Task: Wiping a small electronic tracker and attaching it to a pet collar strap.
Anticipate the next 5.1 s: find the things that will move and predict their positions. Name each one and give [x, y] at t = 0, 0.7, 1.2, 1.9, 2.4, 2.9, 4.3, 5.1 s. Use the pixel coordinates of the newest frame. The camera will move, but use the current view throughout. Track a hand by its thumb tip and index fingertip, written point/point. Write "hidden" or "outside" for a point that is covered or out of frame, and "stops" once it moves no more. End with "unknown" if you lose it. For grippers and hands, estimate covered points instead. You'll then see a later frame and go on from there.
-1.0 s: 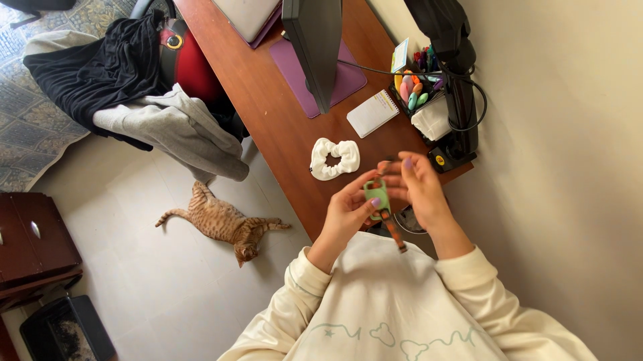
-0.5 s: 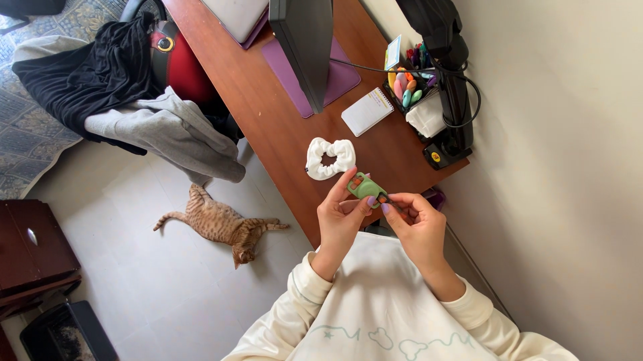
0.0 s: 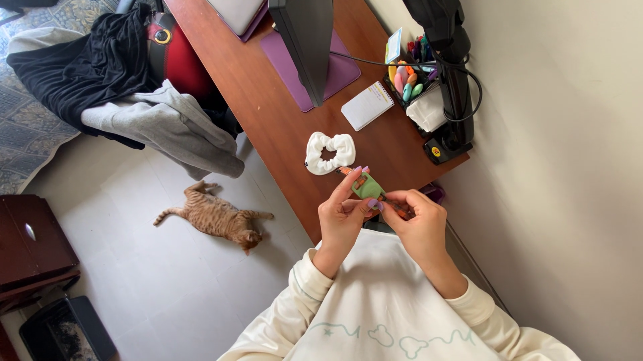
green tracker on orange pet collar: [369, 189] [365, 204] [370, 209] [373, 205] [383, 201] [370, 198] [385, 219] [382, 215]
left hand: [376, 199]/[359, 167] [366, 208]/[355, 174] [366, 212]/[357, 179] [360, 201]/[347, 178] [365, 201]/[351, 178] [346, 189]/[347, 176] [358, 210]/[367, 202] [374, 213]/[374, 204]
right hand: [382, 204]/[387, 198] [375, 219]/[379, 203] [380, 220]/[390, 205] [387, 215]/[392, 195] [374, 211]/[384, 188] [394, 208]/[395, 194] [415, 203]/[409, 184] [388, 213]/[387, 202]

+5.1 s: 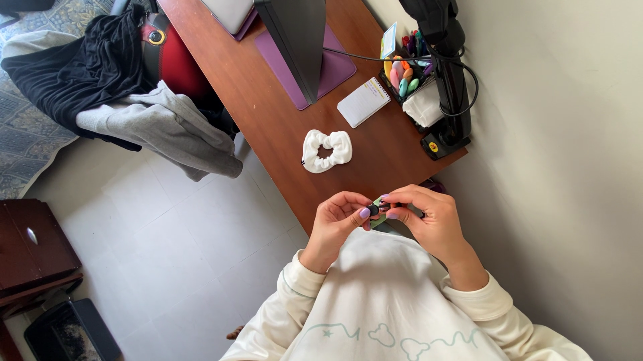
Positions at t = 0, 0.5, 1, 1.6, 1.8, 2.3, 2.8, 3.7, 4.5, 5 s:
green tracker on orange pet collar: [379, 212] [377, 210] [371, 204] [369, 210] [379, 209] [383, 209] [380, 198] [392, 172] [420, 117] [418, 103]
left hand: [370, 210]/[370, 201] [372, 213]/[369, 207] [370, 214]/[361, 195] [370, 218]/[367, 198] [378, 213]/[374, 188] [371, 219]/[368, 185] [364, 197]/[365, 184] [386, 164]/[383, 170] [413, 109]/[417, 103] [400, 121]/[412, 101]
right hand: [385, 210]/[383, 199] [384, 211]/[380, 206] [374, 213]/[377, 205] [370, 221]/[373, 212] [379, 205]/[382, 198] [387, 211]/[388, 193] [392, 200]/[389, 193] [402, 179]/[403, 172] [416, 124]/[417, 109] [409, 118]/[412, 109]

